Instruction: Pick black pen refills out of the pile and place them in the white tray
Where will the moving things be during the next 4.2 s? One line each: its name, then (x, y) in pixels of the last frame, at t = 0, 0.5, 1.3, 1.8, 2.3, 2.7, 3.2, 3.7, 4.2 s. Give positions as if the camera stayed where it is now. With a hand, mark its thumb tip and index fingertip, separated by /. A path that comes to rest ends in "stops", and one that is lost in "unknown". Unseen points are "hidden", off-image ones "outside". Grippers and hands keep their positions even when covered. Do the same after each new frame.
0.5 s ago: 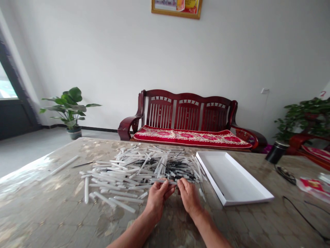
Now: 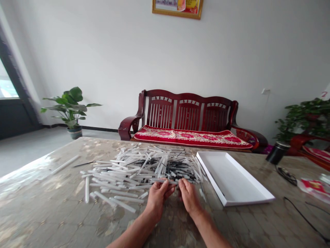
translucent white pen barrel: (167, 182) (166, 182) (168, 180) (175, 201) (165, 180) (163, 177) (163, 175) (165, 177) (166, 176)
clear pen cap: hidden hidden hidden hidden (201, 185) (188, 177) (179, 175) stops
left hand: (170, 180)/(167, 181) (170, 180)/(167, 183) (175, 183)/(170, 182) (179, 189)/(179, 198) (169, 179)/(168, 177) (164, 178)/(163, 176) (163, 176)/(161, 175) (167, 175)/(164, 175) (168, 176)/(165, 176)
right hand: (180, 179)/(179, 189) (179, 180)/(178, 187) (182, 176)/(182, 187) (184, 177)/(183, 186) (203, 191)/(200, 189) (187, 175)/(189, 175) (179, 174)/(179, 174) (177, 175)/(177, 176) (176, 178)/(176, 176)

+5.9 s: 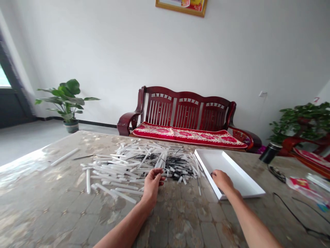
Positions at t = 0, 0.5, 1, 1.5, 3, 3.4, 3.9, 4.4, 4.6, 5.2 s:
translucent white pen barrel: hidden hidden hidden (158, 168) (149, 169) (154, 169) (167, 176) (157, 171) stops
left hand: (163, 173)/(161, 171) (157, 170)/(156, 169) (153, 171)/(152, 169) (162, 171)/(159, 166) (154, 165)/(154, 169) (156, 165)/(155, 168) (173, 174)/(170, 179) (165, 170)/(162, 172) stops
right hand: (213, 175)/(211, 177) (185, 165)/(182, 165) (160, 167)/(157, 170) (163, 166)/(158, 165) (184, 177)/(179, 177) (184, 178)/(178, 178) (175, 179)/(177, 180) (193, 171)/(192, 171) (195, 176)/(191, 175) (176, 180)/(173, 178)

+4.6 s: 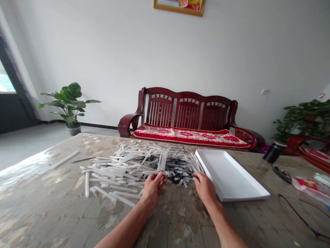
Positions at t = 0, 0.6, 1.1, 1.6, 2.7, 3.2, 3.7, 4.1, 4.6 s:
translucent white pen barrel: (156, 172) (156, 172) (157, 174) (158, 175) (161, 176) (162, 176) (163, 176) stops
left hand: (163, 172)/(160, 172) (164, 172)/(161, 173) (167, 173)/(163, 174) (168, 174)/(165, 174) (170, 176)/(167, 177) (171, 176)/(168, 177) stops
right hand: (195, 177)/(192, 177) (176, 182)/(173, 179) (179, 176)/(176, 176) (177, 177)/(177, 178) (177, 177)/(176, 179) (177, 177)/(175, 178) (177, 177)/(176, 182) (177, 177)/(176, 181) (178, 175)/(178, 186)

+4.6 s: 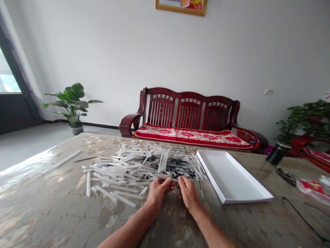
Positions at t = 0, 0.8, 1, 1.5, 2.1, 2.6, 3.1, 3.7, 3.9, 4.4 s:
translucent white pen barrel: (165, 178) (169, 187) (170, 185) (160, 175) (162, 175) (162, 175) (165, 176) (172, 177) (183, 174) hidden
clear pen cap: hidden hidden hidden hidden (185, 174) (183, 174) (180, 177) (182, 178) (194, 169) hidden
left hand: (173, 178)/(170, 179) (175, 179)/(176, 192) (171, 176)/(172, 181) (164, 173)/(163, 173) (166, 173)/(163, 174) (167, 173)/(164, 174) (169, 175)/(167, 175) (172, 177)/(170, 177) (178, 185)/(176, 181) (178, 186)/(175, 187)
right hand: (179, 176)/(179, 187) (181, 175)/(180, 185) (184, 176)/(180, 176) (181, 181)/(175, 182) (186, 174)/(183, 168) (181, 175)/(182, 174) (178, 176)/(179, 176) (175, 179)/(175, 176) (187, 170)/(186, 170) unknown

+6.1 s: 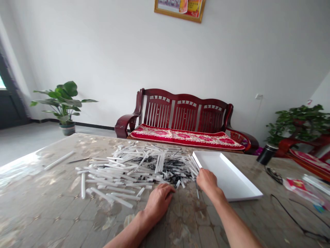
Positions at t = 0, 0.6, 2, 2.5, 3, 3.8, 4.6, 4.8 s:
translucent white pen barrel: hidden (182, 174) (156, 178) (157, 178) (153, 174) (158, 179) stops
black pen refill: hidden hidden (187, 176) (177, 177) hidden hidden hidden hidden
left hand: (170, 196)/(176, 194) (177, 189)/(178, 187) (161, 176)/(160, 176) (162, 177)/(161, 177) (158, 173)/(158, 173) (164, 177)/(163, 178) (166, 179)/(164, 178) (166, 179)/(164, 178)
right hand: (201, 175)/(199, 176) (190, 180)/(190, 183) (190, 178)/(188, 175) (185, 175)/(185, 176) (177, 182)/(174, 183) (178, 176)/(177, 176) (176, 180)/(176, 178) (176, 180)/(175, 178)

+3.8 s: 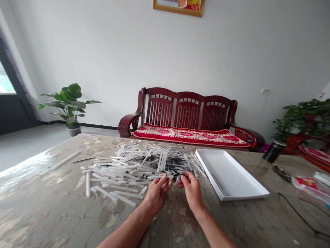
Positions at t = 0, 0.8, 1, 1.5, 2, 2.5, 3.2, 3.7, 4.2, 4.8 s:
translucent white pen barrel: (160, 177) (163, 178) (163, 178) (164, 178) (164, 178) (166, 178) (166, 178) (167, 179) (172, 192) (164, 179)
left hand: (167, 175)/(165, 176) (168, 177)/(167, 177) (168, 178)/(167, 177) (169, 178)/(167, 177) (171, 177)/(168, 177) (173, 178)/(170, 178) (173, 178)/(169, 178) (174, 179)/(171, 179) (172, 175)/(175, 187) (163, 170)/(167, 172)
right hand: (181, 175)/(180, 174) (178, 178)/(178, 177) (178, 178)/(178, 177) (177, 179)/(176, 179) (180, 178)/(177, 181) (181, 174)/(178, 186) (177, 177)/(177, 185) (178, 176)/(177, 187) (181, 173)/(183, 188) (183, 185)/(178, 183)

